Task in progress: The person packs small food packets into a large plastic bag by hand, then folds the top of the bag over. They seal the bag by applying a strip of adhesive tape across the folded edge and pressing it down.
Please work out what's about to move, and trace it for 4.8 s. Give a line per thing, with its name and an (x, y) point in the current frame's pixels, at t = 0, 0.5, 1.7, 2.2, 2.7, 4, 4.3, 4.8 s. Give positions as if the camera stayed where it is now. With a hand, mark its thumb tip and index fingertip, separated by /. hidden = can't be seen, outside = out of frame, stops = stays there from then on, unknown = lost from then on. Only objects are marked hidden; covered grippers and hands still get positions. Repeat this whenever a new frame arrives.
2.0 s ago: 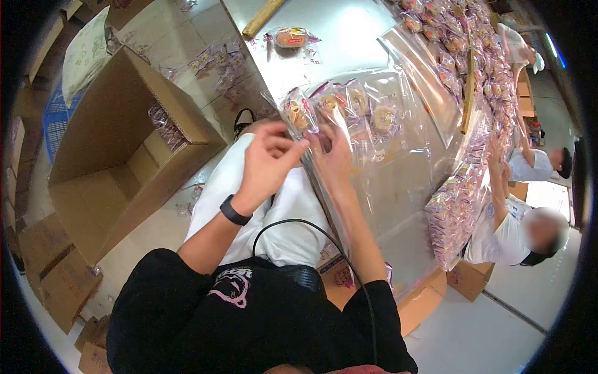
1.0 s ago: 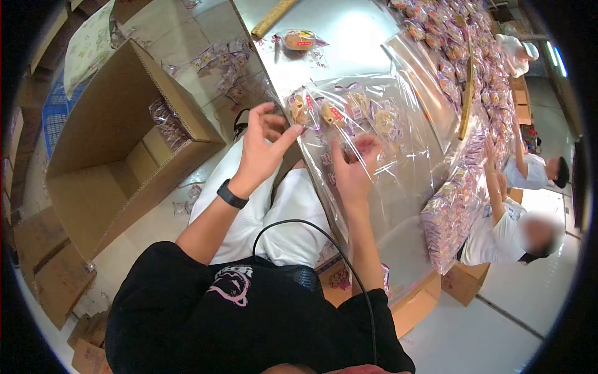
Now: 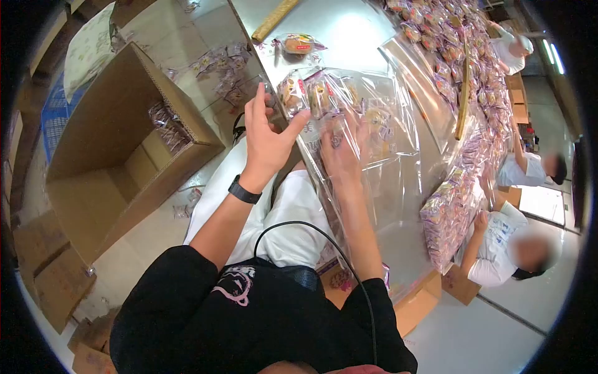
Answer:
large clear plastic bag: (363, 161) (363, 160) (355, 157) (355, 158) (360, 168) stops
wrapped cake packet: (292, 94) (293, 93) (282, 92) (283, 95) (297, 113) (289, 112) stops
wrapped cake packet: (319, 95) (319, 95) (308, 85) (307, 89) (323, 109) (315, 105) (313, 107) (312, 110)
wrapped cake packet: (348, 95) (346, 95) (327, 96) (325, 92) (342, 107) (335, 103) stops
left hand: (305, 115)/(262, 87) (312, 107)/(267, 88) (302, 106)/(257, 79) (313, 120)/(252, 78) (316, 129)/(268, 89) (306, 121)/(269, 90) (301, 118)/(266, 89) (297, 114)/(271, 88)
right hand: (330, 130)/(343, 104) (328, 115)/(341, 91) (313, 108)/(342, 87) (314, 108)/(342, 87) (338, 124)/(359, 111) (322, 129)/(337, 119) (328, 123)/(348, 109) (337, 125)/(353, 108)

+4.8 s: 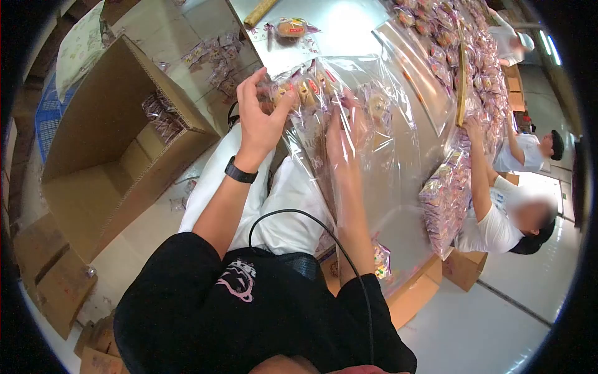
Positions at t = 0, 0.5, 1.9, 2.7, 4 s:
large clear plastic bag: (357, 151) (357, 151) (374, 133) (374, 132) (365, 132)
wrapped cake packet: (283, 94) (286, 98) (316, 61) (316, 63) (308, 60)
wrapped cake packet: (306, 91) (338, 61) stops
wrapped cake packet: (327, 85) (369, 67) stops
left hand: (292, 95)/(264, 70) (271, 87)/(258, 72) (337, 82)/(298, 59) (343, 88)/(302, 47) (329, 78)/(295, 45)
right hand: (333, 106)/(348, 88) (302, 136)/(307, 124) (320, 91)/(327, 79) (322, 89)/(332, 63) (347, 91)/(376, 70)

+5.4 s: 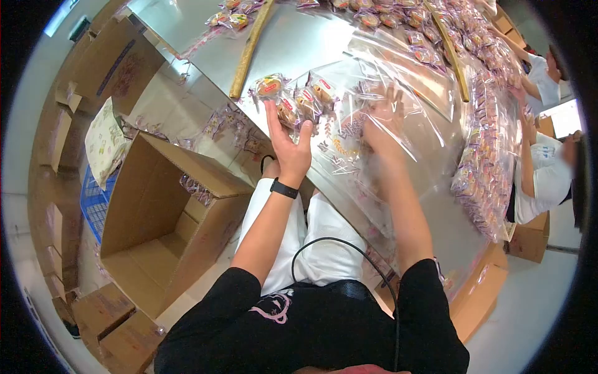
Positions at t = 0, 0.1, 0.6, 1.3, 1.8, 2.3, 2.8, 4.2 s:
large clear plastic bag: (364, 145) (365, 143) (362, 146) (360, 141) (368, 138) (358, 119) (353, 113) (372, 152)
wrapped cake packet: (376, 95) (374, 95) (344, 88) (337, 83) stops
handful of wrapped cake packets: hidden hidden hidden hidden hidden (418, 39) (417, 38) (425, 231)
left hand: (308, 123)/(274, 101) (308, 123)/(274, 102) (309, 123)/(273, 100) (300, 121)/(266, 104) (293, 122)/(274, 104) (292, 123)/(270, 107) (293, 123)/(271, 108) (285, 113)/(255, 99)
right hand: (368, 109)/(379, 90) (369, 104)/(382, 88) (339, 91)/(353, 80) (361, 124)/(370, 95) (448, 113)/(453, 101) (409, 48)/(432, 35) (410, 39)/(422, 36) (441, 230)/(431, 215)

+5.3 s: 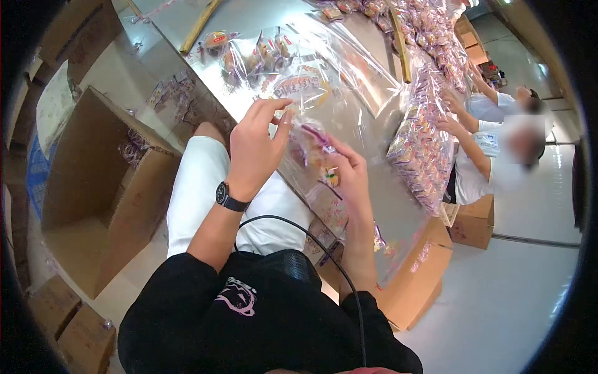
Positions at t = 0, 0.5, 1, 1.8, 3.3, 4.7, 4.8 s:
large clear plastic bag: (304, 108) (293, 95) (292, 94) (291, 92) (281, 92) (292, 101) (293, 99)
handful of wrapped cake packets: (318, 154) (319, 130) (320, 119) (305, 108) (307, 67) (311, 61) (314, 60)
left hand: (290, 117)/(289, 103) (286, 119)/(279, 105) (280, 126)/(284, 111) (282, 129)/(287, 117) (294, 124)/(296, 114) (212, 51)/(212, 52) (212, 50)/(213, 50)
right hand: (332, 158)/(326, 138) (326, 146)/(334, 121) (322, 136)/(334, 121) (305, 129)/(331, 106) (306, 64)/(321, 54) (309, 77)/(321, 72) (318, 66)/(329, 64)

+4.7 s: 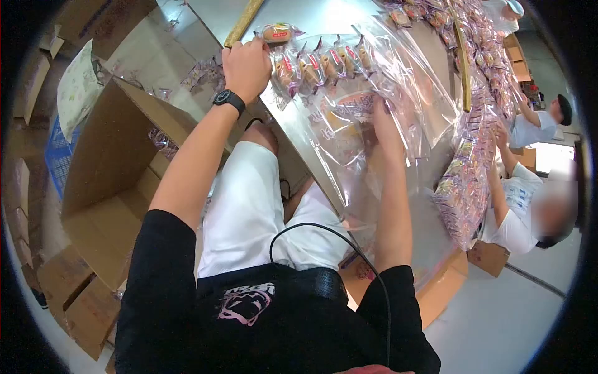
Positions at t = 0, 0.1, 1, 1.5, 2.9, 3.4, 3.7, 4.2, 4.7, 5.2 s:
large clear plastic bag: (353, 126) (355, 125) (355, 123) (358, 126) (353, 117) (349, 118) (343, 116) (341, 115) (338, 110) (342, 113)
handful of wrapped cake packets: (381, 84) (386, 85) (381, 65) (383, 65) (389, 61) stops
left hand: (263, 51)/(263, 51) (263, 50)/(264, 48) (265, 48)/(265, 49) (264, 48)/(265, 50) (263, 49)/(264, 49) (353, 32)/(354, 21) (388, 38)/(368, 25) (401, 36)/(377, 32) (400, 34)/(387, 29) (410, 43)/(395, 35)
right hand: (374, 100)/(387, 93) (386, 90)/(397, 87) (378, 71)/(389, 67) (397, 141)/(409, 121) (399, 77)/(408, 72) (390, 80)/(401, 76) (388, 79)/(402, 76) (377, 82)/(407, 69) (382, 78)/(397, 67) (383, 76)/(389, 73)

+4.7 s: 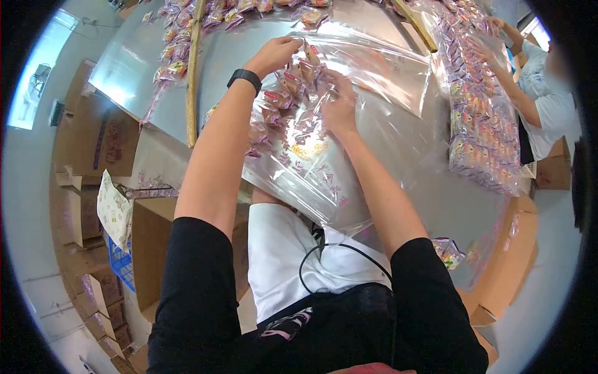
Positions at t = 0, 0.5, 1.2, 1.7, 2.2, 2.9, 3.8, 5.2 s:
large clear plastic bag: (308, 140) (311, 142) (317, 152) (326, 150) (332, 155) (347, 161) (342, 163) (342, 163)
wrapped cake packet: (256, 138) (256, 138) (242, 144) (246, 135) stops
wrapped cake packet: (210, 114) (210, 114) (210, 114) (215, 115) (186, 103) (245, 188) (401, 252) (451, 233)
handful of wrapped cake packets: (310, 67) (313, 68) (329, 89) stops
left hand: (303, 41)/(298, 42) (312, 42)/(305, 42) (248, 157)/(225, 142) (222, 121)/(208, 108) (170, 114)/(199, 98) (252, 224)/(249, 174) (364, 290)/(380, 291) (271, 200)/(252, 184)
right hand: (319, 90)/(325, 69) (319, 87)/(325, 80) (316, 130)/(323, 99) (332, 156)/(340, 133) (333, 153)/(338, 131) (346, 160)/(343, 146) (406, 256)/(426, 214) (445, 233)/(460, 224)

